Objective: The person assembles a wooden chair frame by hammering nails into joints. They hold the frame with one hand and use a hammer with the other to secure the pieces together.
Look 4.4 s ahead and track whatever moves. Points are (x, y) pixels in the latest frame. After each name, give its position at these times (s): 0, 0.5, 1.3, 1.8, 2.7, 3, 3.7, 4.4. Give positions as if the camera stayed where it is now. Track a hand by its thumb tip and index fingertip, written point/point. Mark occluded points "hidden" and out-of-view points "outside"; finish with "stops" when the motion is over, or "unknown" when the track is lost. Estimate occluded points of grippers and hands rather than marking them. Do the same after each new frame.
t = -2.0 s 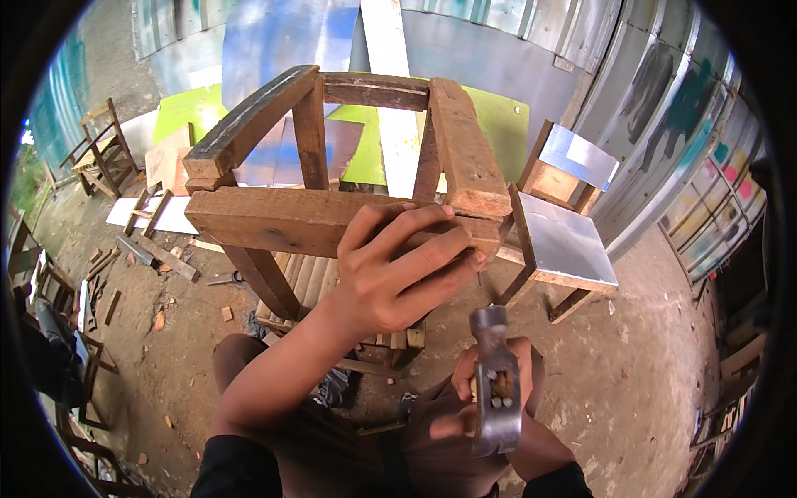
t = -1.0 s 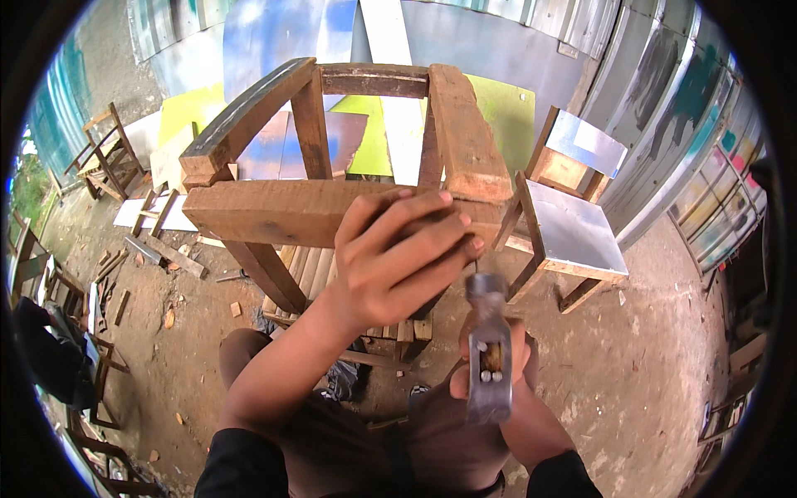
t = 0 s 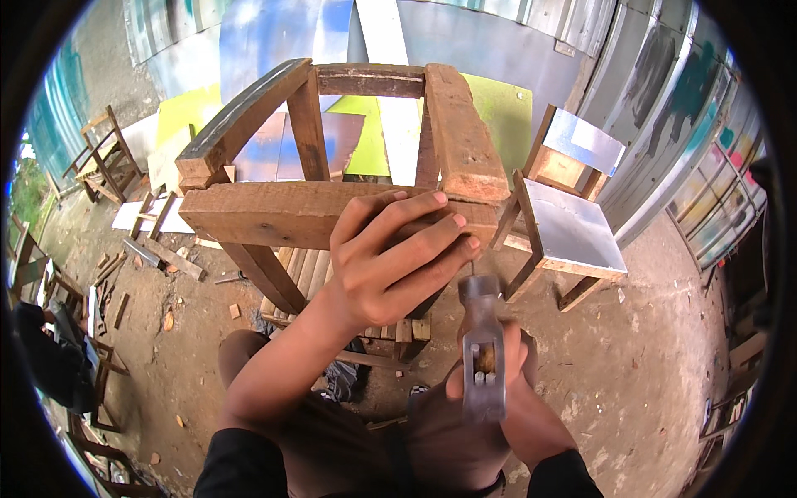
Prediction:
claw hammer: (483, 351) (482, 349) (488, 391) (479, 381) (491, 357) (490, 339) (509, 387) (483, 343)
right hand: (424, 406)/(457, 335) (416, 397)/(458, 339) (412, 398)/(463, 341) (419, 420)/(460, 351) (420, 396)/(458, 353) (436, 408)/(460, 344) (466, 389)/(446, 346) (408, 405)/(462, 330)

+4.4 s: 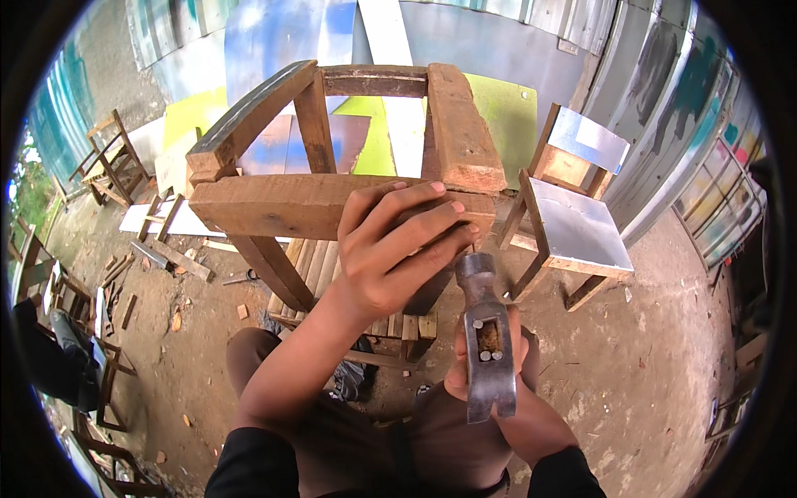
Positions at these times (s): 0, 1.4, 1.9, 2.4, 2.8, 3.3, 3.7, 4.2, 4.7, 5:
claw hammer: (487, 339) (497, 277) (502, 283) (504, 288) (521, 287) (565, 352) (509, 392) (512, 374) (498, 361) (508, 378)
wooden chair frame: (334, 207) (344, 214) (344, 217) (351, 222) (355, 222) (361, 222) (353, 225) stops
left hand: (453, 247)/(461, 234) (393, 251)/(420, 256) (400, 261)/(415, 260) (408, 263)/(426, 261) (410, 263)/(425, 262) (406, 265)/(425, 262) (408, 264)/(436, 268) (410, 263)/(435, 263) (420, 270)/(435, 268) (410, 267)/(430, 268)
right hand: (412, 400)/(466, 326) (460, 253)/(469, 255) (464, 258)/(472, 253) (468, 261)/(472, 255) (487, 256)/(494, 243) (548, 376)/(529, 317) (468, 394)/(493, 353) (463, 379)/(488, 342) (454, 378)/(468, 348) (463, 361)/(476, 341)

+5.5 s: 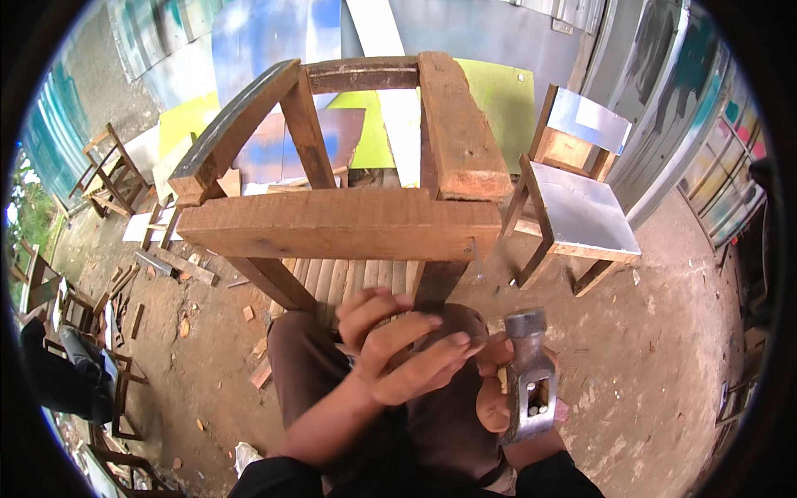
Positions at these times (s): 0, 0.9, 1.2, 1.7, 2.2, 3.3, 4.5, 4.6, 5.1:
claw hammer: (529, 377) (523, 376) (518, 373) (516, 372) (515, 373) (499, 359) (499, 408) (499, 389) (486, 404)
left hand: (468, 335)/(453, 332) (459, 278)/(505, 197) (459, 280)/(503, 195) (440, 270)/(470, 236) (448, 262)/(462, 250) (440, 241)/(455, 243) stops
right hand: (478, 401)/(488, 360) (468, 376)/(495, 342) (467, 372)/(482, 348) (468, 373)/(473, 353) (483, 385)/(484, 353) (461, 370)/(483, 338) (450, 366)/(475, 337) (451, 364)/(477, 334) (442, 384)/(468, 352)

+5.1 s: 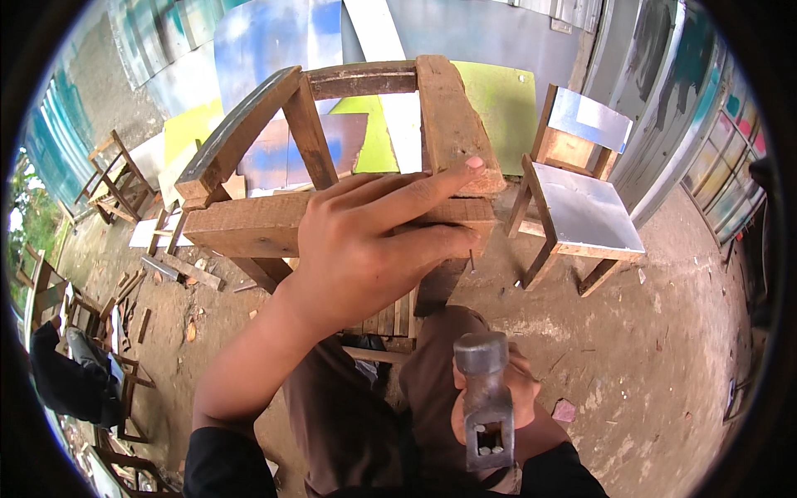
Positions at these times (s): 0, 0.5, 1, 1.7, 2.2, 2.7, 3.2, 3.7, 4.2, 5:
claw hammer: (486, 402) (495, 401) (492, 399) (516, 366) (525, 226) (483, 293) (529, 273) (488, 290) (475, 296) (454, 291)
wooden chair frame: (339, 223) (337, 224) (339, 226) (339, 223) (359, 214) (367, 225) (365, 225) (367, 216) (363, 215) (343, 206)
left hand: (434, 238)/(451, 239) (437, 244)/(449, 240) (445, 245)/(455, 243) (378, 301)/(390, 293) (410, 254)/(432, 261) (409, 265)/(437, 270) (409, 271)/(428, 270) (278, 316)/(293, 304) (221, 259)/(253, 241) (206, 254)/(233, 232)
right hand: (442, 382)/(467, 349) (438, 383)/(482, 352) (435, 379)/(472, 344) (509, 388)/(495, 328) (519, 190)/(513, 204) (496, 231)/(492, 220) (505, 235)/(492, 228) (484, 225)/(475, 220) (468, 211)/(430, 224) (437, 210)/(411, 229)

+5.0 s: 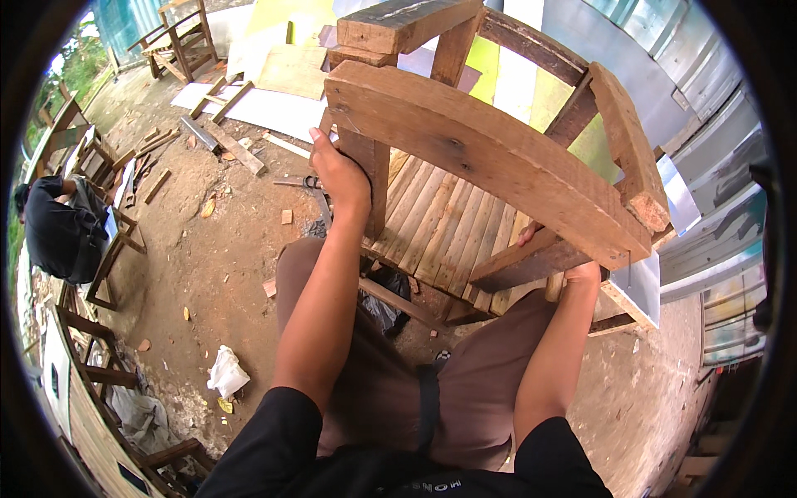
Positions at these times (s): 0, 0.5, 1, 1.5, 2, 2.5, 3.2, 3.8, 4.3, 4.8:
claw hammer: (554, 285) (554, 286) (548, 284) (552, 286) (550, 289) (552, 294) (644, 321) (633, 379) (607, 375) (561, 364)
wooden chair frame: (488, 154) (485, 150) (467, 153) (457, 164) (456, 163) (462, 162) (478, 169) (461, 165) (453, 165) (465, 169)
left hand: (306, 130)/(343, 120) (324, 162)/(334, 164) (483, 210)/(501, 229) (496, 224)/(506, 233) (493, 221)/(508, 236) (491, 224)/(512, 249) (498, 224)/(513, 249) (470, 210)/(504, 179) (524, 226)/(535, 192) (554, 236)/(559, 203)
right hand: (576, 208)/(540, 210) (568, 203)/(538, 204) (563, 222)/(559, 213) (587, 225)/(566, 212) (596, 222)/(574, 209) (587, 228)/(577, 215) (667, 339)/(647, 281) (600, 385)/(637, 347) (592, 406)/(602, 341) (547, 354)/(549, 344)

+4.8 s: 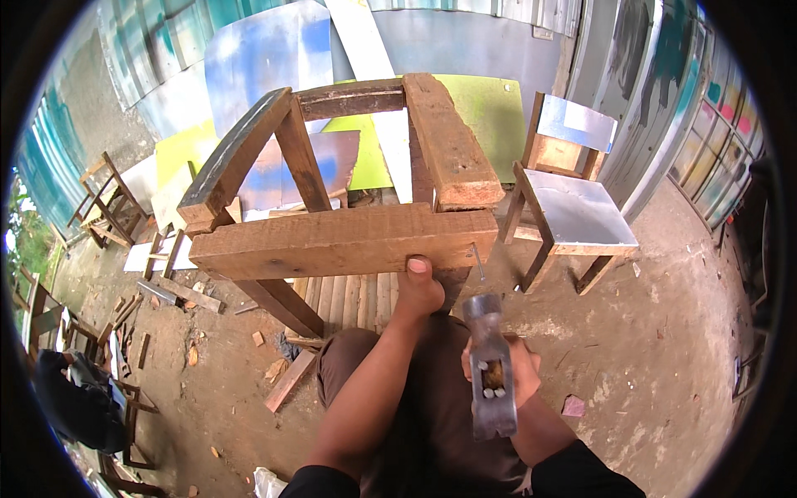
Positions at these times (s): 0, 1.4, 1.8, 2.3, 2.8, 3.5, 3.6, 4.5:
claw hammer: (491, 367) (507, 378) (527, 377) (556, 372) (439, 401) (485, 377) (483, 377) (472, 382)
wooden chair frame: (346, 242) (347, 246) (357, 222) (395, 245) stops
left hand: (419, 264)/(439, 222) (419, 257)/(442, 229) (439, 265)/(438, 233) (400, 298)/(395, 301) (417, 376)/(425, 388) (439, 398)/(437, 396) stops
right hand: (467, 366)/(469, 355) (472, 393)/(469, 356) (501, 403)/(488, 371) (555, 411)/(531, 351) (432, 413)/(440, 385) (486, 377)/(464, 386) (481, 385)/(465, 387) (465, 387)/(458, 392)

